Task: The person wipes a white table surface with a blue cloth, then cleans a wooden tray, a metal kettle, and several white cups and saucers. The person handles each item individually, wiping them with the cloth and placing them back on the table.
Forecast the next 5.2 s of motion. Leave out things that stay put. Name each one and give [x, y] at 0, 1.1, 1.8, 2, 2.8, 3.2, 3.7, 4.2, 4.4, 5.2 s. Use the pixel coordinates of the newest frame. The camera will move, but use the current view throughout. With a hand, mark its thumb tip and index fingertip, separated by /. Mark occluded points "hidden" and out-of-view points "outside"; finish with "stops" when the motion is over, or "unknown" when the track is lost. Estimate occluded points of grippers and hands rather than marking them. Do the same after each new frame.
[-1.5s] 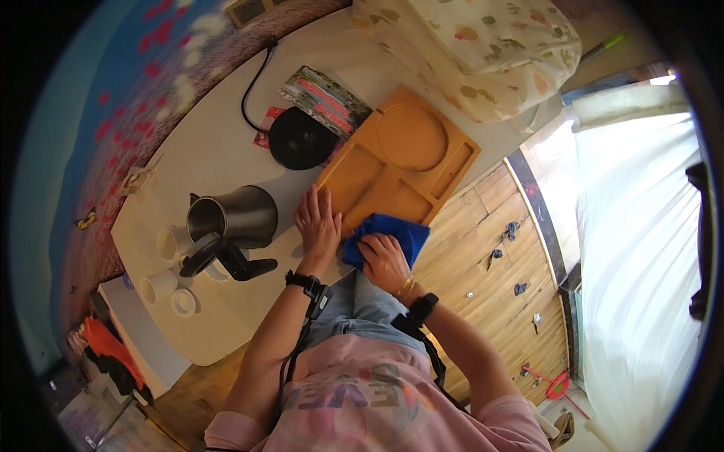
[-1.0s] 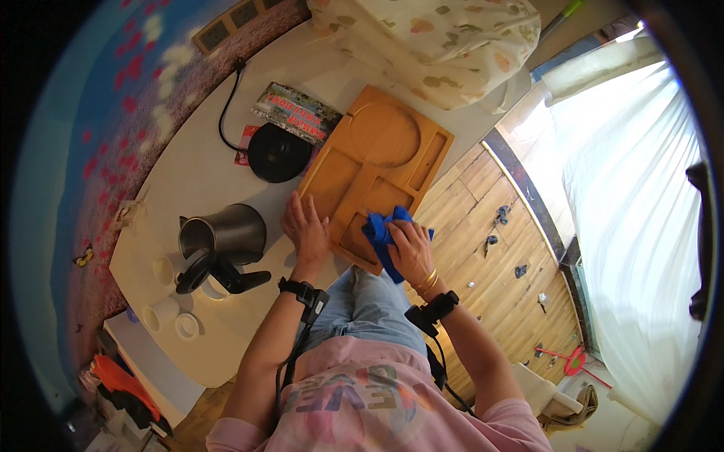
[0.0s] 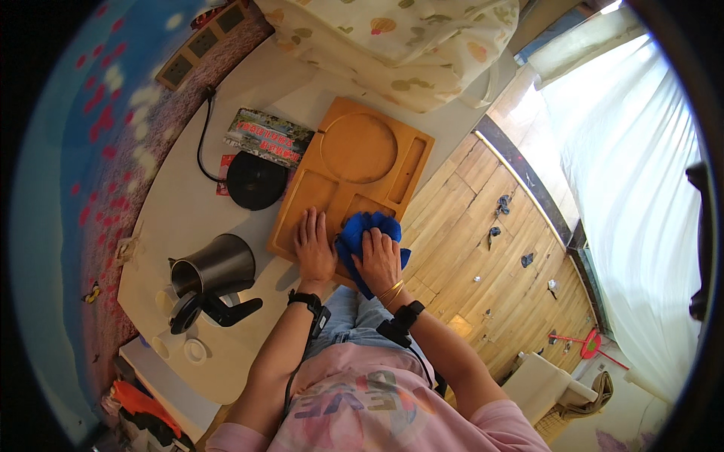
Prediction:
blue cloth: [370, 243] [421, 177] [393, 183] [382, 163] [360, 161] [367, 162] [365, 162] [377, 158] [383, 177] [367, 216]
left hand: [330, 241]/[322, 213] [353, 218]/[339, 190] [353, 221]/[341, 192] [355, 220]/[341, 193] [355, 221]/[336, 194] [353, 222]/[337, 197] [352, 222]/[336, 197] stops
right hand: [356, 254]/[366, 231] [410, 189]/[417, 169] [377, 190]/[388, 162] [364, 169]/[373, 143] [341, 179]/[331, 162] [364, 196]/[351, 194] [356, 188]/[341, 186] [363, 154]/[372, 135] [376, 174]/[396, 159] [359, 210]/[363, 195]

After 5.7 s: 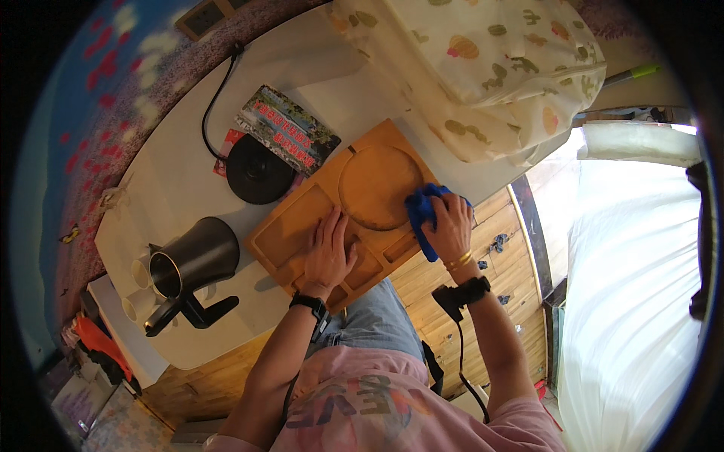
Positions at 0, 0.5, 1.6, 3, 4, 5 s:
wooden tray with compartments: [352, 211] [354, 216] [352, 213] [330, 237] [316, 229] [335, 193]
blue cloth: [433, 216] [396, 267] [388, 278] [325, 305] [301, 263] [300, 254]
left hand: [352, 244]/[345, 215] [351, 241]/[346, 213] [342, 309]/[334, 295] [265, 309]/[257, 293] [232, 288]/[255, 284] [292, 285]/[268, 263]
right hand: [428, 220]/[432, 199] [394, 276]/[394, 253] [385, 282]/[390, 261] [330, 325]/[323, 311] [288, 260]/[287, 236] [277, 269]/[276, 245]

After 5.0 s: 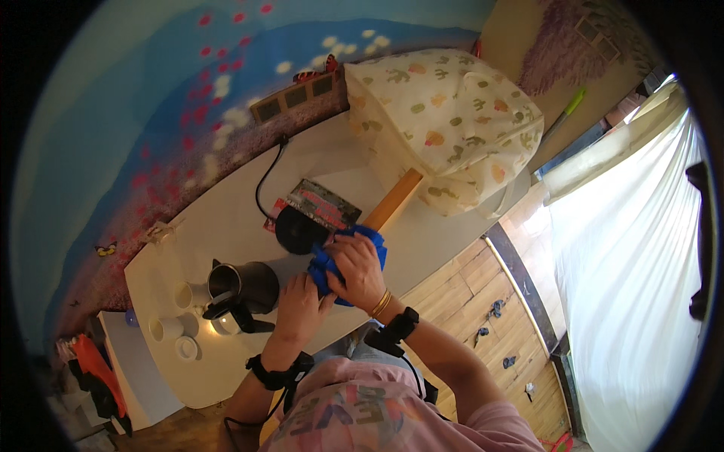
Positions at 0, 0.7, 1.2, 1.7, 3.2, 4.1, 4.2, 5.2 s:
wooden tray with compartments: [364, 229] [359, 239] [361, 224] [346, 236] [328, 260] [321, 265] [321, 266] [336, 252]
blue cloth: [345, 260] [406, 193] [411, 167] [297, 287] [308, 300] [379, 214] [378, 214] [394, 210]
left hand: [332, 296]/[316, 279] [359, 259]/[338, 241] [352, 260]/[327, 244] [312, 286]/[271, 259] [265, 323]/[256, 297] [262, 321]/[262, 298] [264, 323]/[264, 299] [268, 314]/[267, 292]
right hand: [328, 271]/[331, 252] [413, 178]/[410, 175] [400, 163]/[413, 148] [279, 320]/[280, 270] [295, 305]/[284, 275] [350, 228]/[372, 191] [350, 227]/[373, 191] [389, 199]/[393, 180]

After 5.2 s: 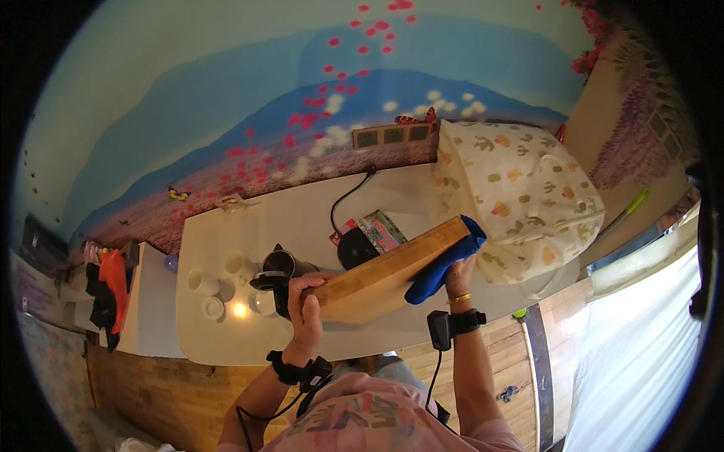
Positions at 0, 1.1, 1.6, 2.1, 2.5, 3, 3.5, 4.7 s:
wooden tray with compartments: [387, 275] [417, 280] [411, 288] [413, 287] [412, 286] [422, 278] [428, 275] [405, 281]
blue cloth: [447, 260] [386, 296] [373, 309] [368, 309] [444, 273] [397, 289] [404, 290] [442, 274]
left hand: [314, 297]/[319, 281] [350, 318]/[344, 298] [340, 321]/[330, 308] [323, 316]/[321, 304] [346, 293]/[345, 288] [344, 296]/[341, 295] [355, 313]/[347, 299] [367, 330]/[355, 310]
right hand: [446, 248]/[454, 234] [376, 307]/[383, 278] [359, 317]/[366, 295] [349, 322]/[361, 295] [435, 263]/[444, 251] [388, 289]/[392, 267] [390, 284]/[399, 269] [454, 262]/[453, 259]

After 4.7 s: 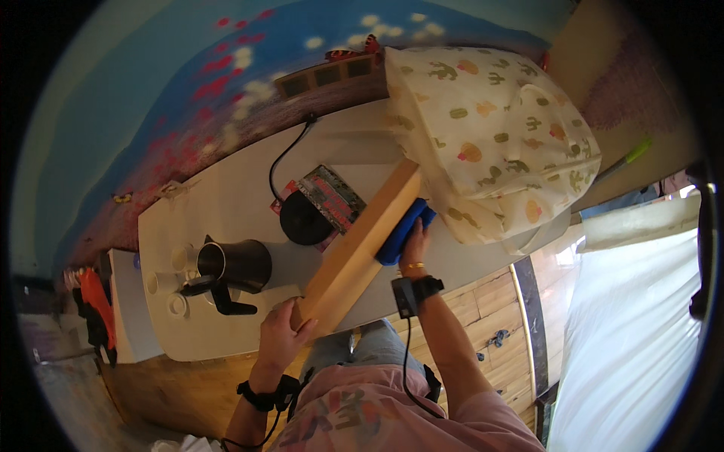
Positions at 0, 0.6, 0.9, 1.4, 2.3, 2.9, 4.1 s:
wooden tray with compartments: [356, 251] [375, 289] [371, 290] [370, 290] [368, 284] [295, 216] [201, 202]
blue cloth: [405, 232] [462, 311] [457, 317] [452, 319] [464, 306] [437, 267] [287, 225]
left hand: [313, 320]/[296, 299] [331, 355]/[333, 339] [333, 351]/[335, 338] [313, 331]/[294, 313] [317, 320]/[301, 314] [229, 273]/[212, 259] [153, 220]/[156, 226]
right hand: [418, 217]/[417, 211] [466, 264]/[451, 264] [454, 274]/[442, 274] [453, 276]/[440, 274] [450, 286]/[451, 287] [430, 231]/[428, 224] [265, 200]/[281, 202]

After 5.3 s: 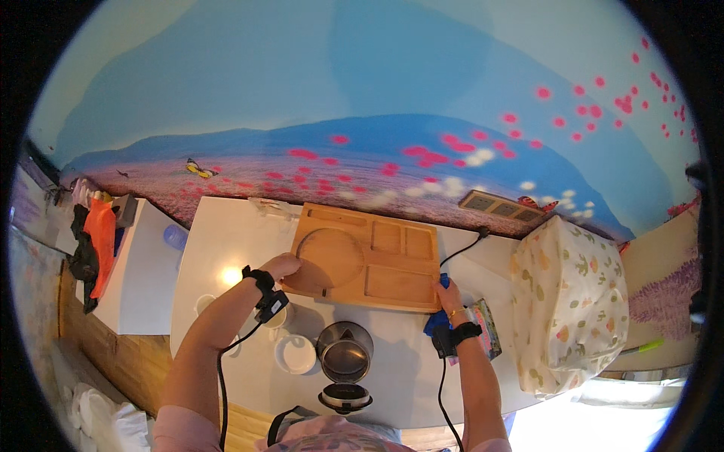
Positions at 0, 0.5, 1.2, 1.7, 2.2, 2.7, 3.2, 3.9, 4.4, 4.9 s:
blue cloth: [439, 311] [437, 310] [435, 311] [452, 317] [377, 355] [373, 349] [414, 366] [435, 383] stops
dark metal kettle: [345, 351] [345, 351] [345, 351] [345, 351] [349, 357] [351, 357] [390, 374] [401, 374] stops
left hand: [304, 260]/[295, 266] [293, 278]/[293, 275] [308, 265]/[299, 266] [337, 306]/[340, 293] [343, 348]/[347, 329] [341, 349]/[345, 331] [386, 370]/[386, 349] [391, 363]/[392, 347] [392, 364]/[394, 349] [394, 366]/[397, 351]
right hand: [432, 282]/[439, 282] [428, 284]/[440, 282] [425, 286]/[439, 284] [451, 294]/[463, 291] [395, 360]/[382, 340] [383, 347]/[368, 337] [414, 359]/[412, 348] [456, 355]/[467, 345] [417, 349]/[422, 340] [433, 299]/[439, 292]

